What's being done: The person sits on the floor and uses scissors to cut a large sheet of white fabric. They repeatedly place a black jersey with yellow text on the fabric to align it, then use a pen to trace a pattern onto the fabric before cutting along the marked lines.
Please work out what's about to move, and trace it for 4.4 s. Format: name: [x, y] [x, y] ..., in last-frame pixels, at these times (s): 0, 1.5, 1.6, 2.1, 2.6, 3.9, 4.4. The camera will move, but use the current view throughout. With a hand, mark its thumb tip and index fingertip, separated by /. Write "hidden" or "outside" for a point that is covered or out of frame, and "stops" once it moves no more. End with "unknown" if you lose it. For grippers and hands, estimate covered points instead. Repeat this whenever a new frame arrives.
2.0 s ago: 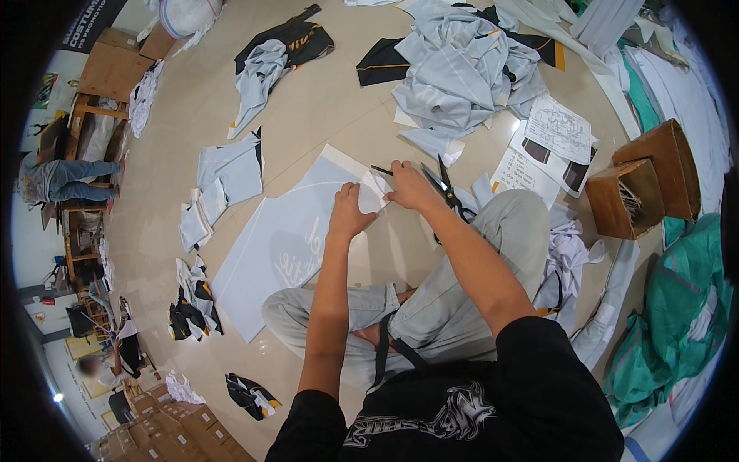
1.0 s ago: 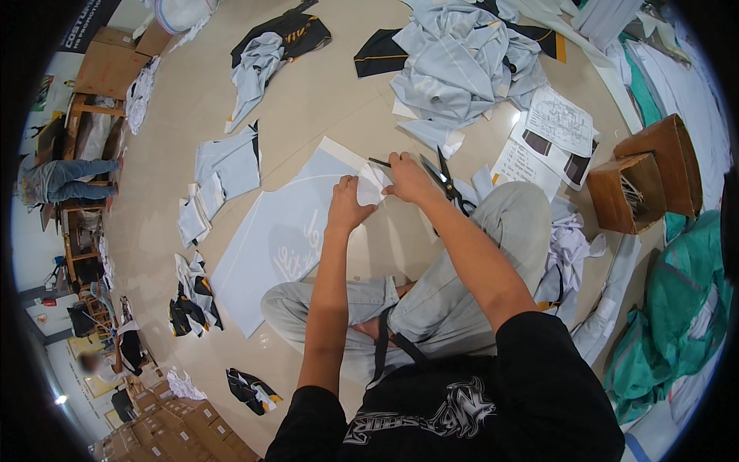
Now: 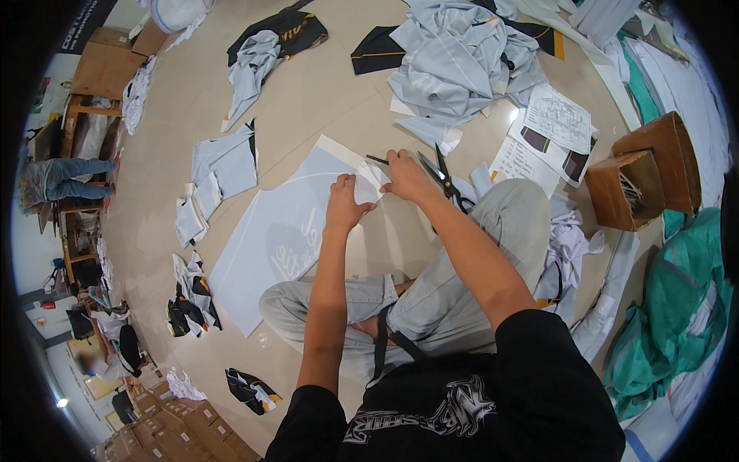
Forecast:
white curved paper template: [368, 182] [363, 188] [364, 188] [363, 192] [372, 198] [367, 187] [389, 205]
black pen: [381, 161] [393, 156] [394, 155] [377, 155] [368, 191] [411, 118] [445, 158]
left hand: [372, 209]/[354, 178] [393, 215]/[376, 197] [394, 214]/[377, 196] [399, 212]/[379, 195] [404, 212]/[384, 197] [402, 208]/[382, 193] [418, 231]/[400, 213]
right hand: [385, 193]/[393, 162] [388, 187]/[397, 160] [389, 179]/[400, 159] [359, 162]/[363, 172] [357, 214]/[359, 209] [395, 132]/[400, 133] [446, 196]/[458, 185]

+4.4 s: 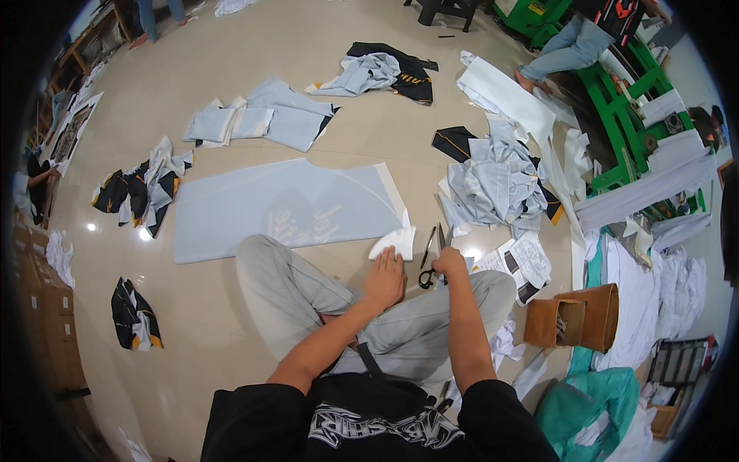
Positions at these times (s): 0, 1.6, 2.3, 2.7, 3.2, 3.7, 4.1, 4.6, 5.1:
light blue jersey panel: [291, 208] [279, 216] stops
white curved paper template: [395, 243] [403, 263] stops
large black scissors: [430, 263] [358, 279] [345, 255] [343, 255] [342, 256] [338, 252] [339, 247] [337, 248] [339, 240]
left hand: [403, 274]/[397, 254] [320, 222]/[310, 192] unknown
right hand: [431, 263]/[442, 262] [362, 288]/[370, 300] [351, 268]/[356, 285] [349, 267]/[355, 284] [348, 268]/[354, 285] [348, 261]/[350, 280] [346, 257]/[349, 273] [342, 257]/[345, 273] [343, 248]/[345, 264]

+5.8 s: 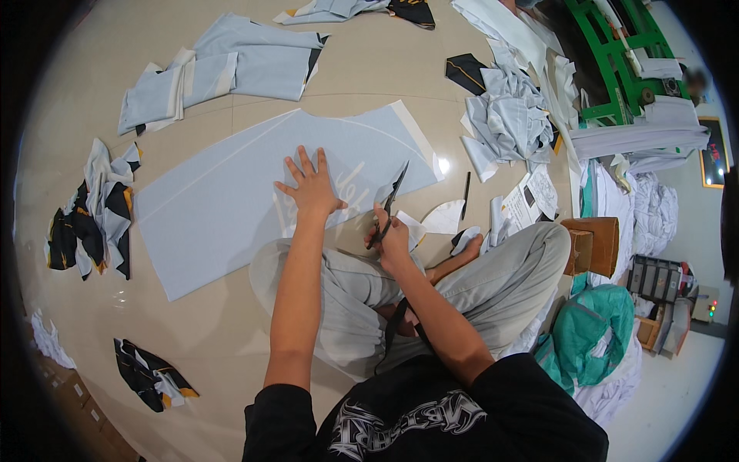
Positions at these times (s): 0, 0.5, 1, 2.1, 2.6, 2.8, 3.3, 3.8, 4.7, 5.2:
light blue jersey panel: [282, 195] [282, 195] [282, 195] [282, 195] [282, 195] [282, 195] [282, 195] [282, 195] [252, 196] [479, 66]
large black scissors: [387, 207] [384, 203] [387, 193] [389, 180] [393, 171] [396, 167] [399, 162] [411, 169] [454, 232] [448, 237]
right hand: [378, 206]/[379, 221] [374, 202]/[373, 221] [377, 191]/[373, 210] [383, 174]/[374, 194] [388, 166]/[378, 185] [391, 161]/[381, 179] [397, 154]/[383, 171] [411, 158]/[396, 173] [410, 210]/[411, 225] [394, 225]/[397, 236]

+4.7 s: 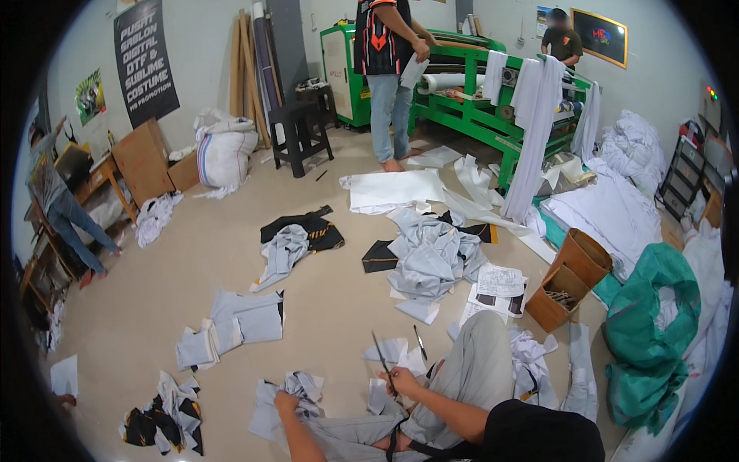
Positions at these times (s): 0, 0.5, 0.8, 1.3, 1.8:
light blue jersey panel: [289, 404] [376, 250] [433, 256] stops
large black scissors: [387, 372] [389, 377] [383, 370] [399, 356] [377, 363]
left hand: [294, 399]/[283, 394] [353, 287]/[342, 275] [331, 382]/[322, 380] [339, 391]/[334, 389] [341, 386]/[335, 381]
right hand: [377, 373]/[389, 382] [367, 387]/[381, 393] [379, 388]/[385, 378] [415, 369]/[424, 353] [354, 361]/[351, 350]

